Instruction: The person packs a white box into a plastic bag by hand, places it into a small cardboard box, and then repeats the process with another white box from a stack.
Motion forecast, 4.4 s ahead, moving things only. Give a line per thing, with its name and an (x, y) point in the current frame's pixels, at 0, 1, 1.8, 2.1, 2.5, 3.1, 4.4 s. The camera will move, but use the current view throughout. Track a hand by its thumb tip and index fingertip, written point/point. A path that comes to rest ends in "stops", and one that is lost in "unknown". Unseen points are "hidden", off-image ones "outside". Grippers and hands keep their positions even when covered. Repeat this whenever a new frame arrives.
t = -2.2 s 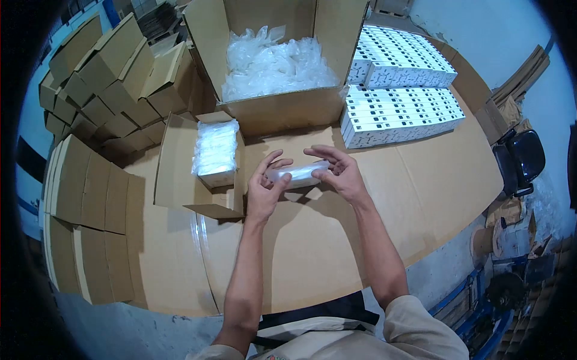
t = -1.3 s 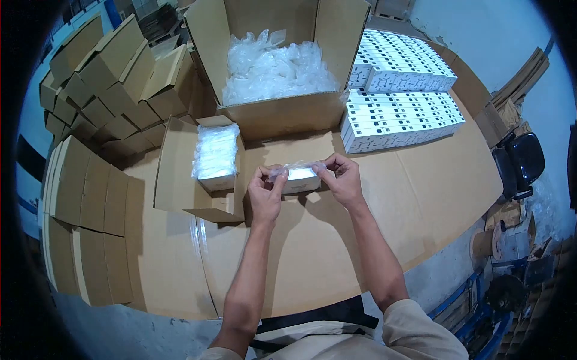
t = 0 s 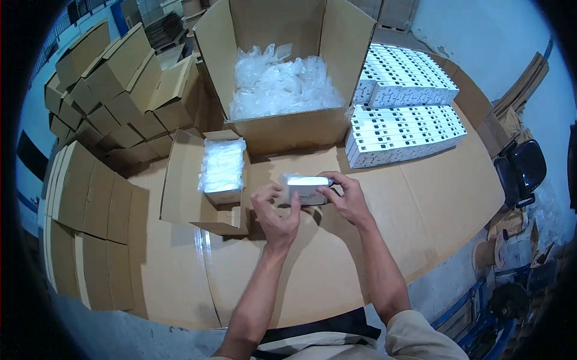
white box in clear plastic bag: (307, 189) (307, 192) (283, 172) (229, 182) (214, 189) (216, 194) (221, 199)
left hand: (293, 194)/(279, 189) (299, 196)/(289, 180) (299, 259)/(282, 232) (297, 268)/(281, 241) (297, 266)/(279, 238) (298, 265)/(280, 240) (304, 192)/(294, 171)
right hand: (318, 191)/(319, 179) (319, 195)/(318, 174) (307, 185)/(311, 168) (257, 194)/(257, 178) (241, 198)/(229, 190) (240, 200)/(231, 194) (392, 127)/(393, 106)

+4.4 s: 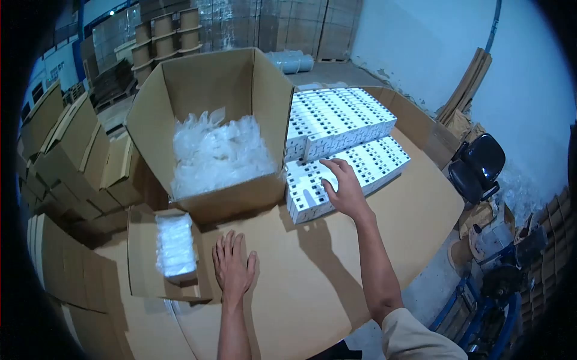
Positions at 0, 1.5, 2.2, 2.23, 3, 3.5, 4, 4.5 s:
small white box with logo: (317, 173) (318, 180) (251, 246) stops
left hand: (253, 255)/(240, 237) (250, 255)/(240, 236) (225, 245)/(232, 248) (226, 245)/(232, 248) (240, 253)/(234, 241) (239, 257)/(232, 241) (223, 179)/(218, 169) (205, 134)/(195, 135)
right hand: (325, 182)/(323, 162) (327, 187)/(328, 172) (261, 252)/(258, 240) (260, 253)/(257, 241) (268, 247)/(271, 236) (272, 248)/(271, 235) (279, 244)/(276, 230) (278, 245)/(274, 233)

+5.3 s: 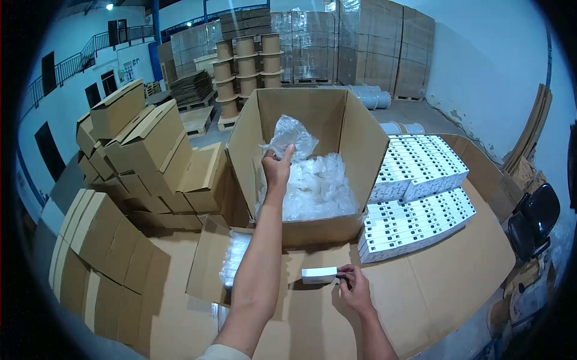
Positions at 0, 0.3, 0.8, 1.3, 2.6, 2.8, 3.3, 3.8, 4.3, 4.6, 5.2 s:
clear plastic bag: (291, 138) (299, 145) (328, 307) (329, 302) (317, 301) (316, 301) (328, 282) (330, 291) (316, 300) (325, 306) (322, 313)
left hand: (294, 146)/(287, 146) (303, 160)/(300, 157) (326, 316)/(320, 304) (312, 303)/(311, 307) (289, 292)/(289, 294) (283, 291)/(284, 293) (300, 294)/(294, 293) (309, 296)/(306, 289) (292, 290)/(294, 297) (308, 295)/(308, 300) (324, 301)/(309, 288)
right hand: (343, 280)/(343, 269) (347, 285)/(349, 274) (350, 302)/(346, 289) (351, 286)/(347, 288) (330, 302)/(335, 297) (342, 294)/(345, 292) (338, 294)/(333, 291) (349, 293)/(346, 292) (338, 295)/(336, 296) (351, 291)/(347, 294) (343, 293)/(340, 297)

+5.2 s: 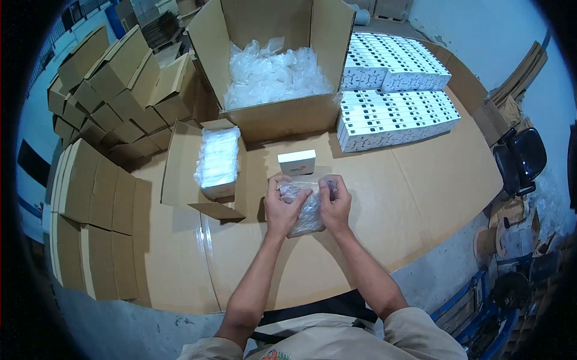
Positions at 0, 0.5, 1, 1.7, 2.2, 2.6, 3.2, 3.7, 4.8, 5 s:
small white box with logo: (297, 162) (297, 162) (297, 162) (297, 162) (297, 162) (297, 162) (297, 162) (297, 162) (301, 155) (307, 148)
clear plastic bag: (306, 206) (308, 204) (309, 207) (305, 209) (307, 212) (313, 214) (310, 206) (311, 199) (302, 189) (302, 189)
left hand: (306, 191)/(288, 179) (310, 195)/(290, 178) (312, 196)/(294, 181) (305, 193)/(290, 180) (309, 200)/(298, 182) (315, 203)/(303, 177) (315, 206)/(300, 172) (314, 205)/(307, 191) (306, 197)/(297, 189) (306, 197)/(297, 188)
right hand: (326, 179)/(323, 185) (326, 181)/(329, 174) (317, 189)/(318, 182) (313, 198)/(314, 191) (317, 198)/(315, 191) (316, 198)/(317, 191) (306, 194)/(299, 185) (309, 179)/(311, 176) (317, 161)/(316, 149) (324, 157)/(331, 145)

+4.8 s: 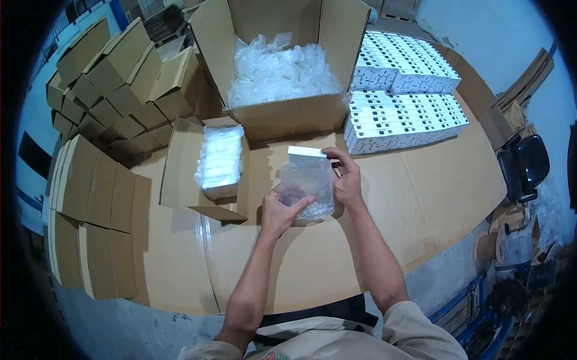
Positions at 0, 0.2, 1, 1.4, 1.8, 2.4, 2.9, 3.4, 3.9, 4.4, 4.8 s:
small white box with logo: (307, 157) (314, 150) (327, 144) (322, 155) (324, 160) (319, 165) (315, 174) (301, 171) (300, 177) (301, 186) (304, 193)
left hand: (311, 201)/(301, 191) (311, 201)/(302, 191) (313, 202)/(302, 189) (312, 202)/(301, 191) (313, 201)/(302, 189) (314, 201)/(302, 185) (299, 187)/(297, 180) (282, 178)/(284, 176) (276, 179)/(281, 174) (273, 176)/(275, 175) (273, 177)/(274, 174)
right hand: (323, 164)/(323, 151) (331, 160)/(339, 148) (343, 160)/(353, 147) (342, 161)/(349, 150) (345, 162)/(350, 151) (339, 165)/(343, 153) (333, 168)/(335, 158) (313, 185)/(317, 156) (313, 187)/(314, 159) (313, 183)/(312, 170) (317, 178)/(315, 175)

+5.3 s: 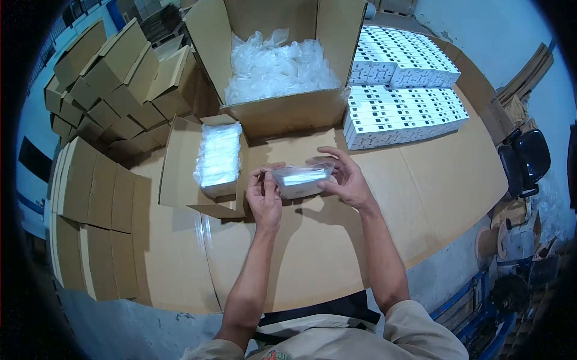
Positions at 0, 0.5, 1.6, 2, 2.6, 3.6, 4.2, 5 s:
small white box with logo: (302, 183) (304, 183) (305, 184) (305, 183) (306, 179) (307, 180) (310, 174) (220, 170)
clear plastic bag: (302, 179) (301, 179) (302, 181) (302, 179) (302, 177) (306, 179) (308, 173) (216, 168)
left hand: (267, 174)/(269, 170) (288, 176)/(279, 159) (290, 174)/(282, 175) (290, 174)/(281, 173) (291, 178)/(273, 173) (299, 184)/(291, 171) (305, 193)/(274, 165) (298, 259)/(281, 231)
right hand: (318, 178)/(317, 159) (314, 180)/(312, 172) (318, 174)/(323, 171) (318, 191)/(311, 178) (317, 184)/(316, 170) (321, 184)/(318, 166) (325, 176)/(325, 160) (251, 179)/(246, 165)

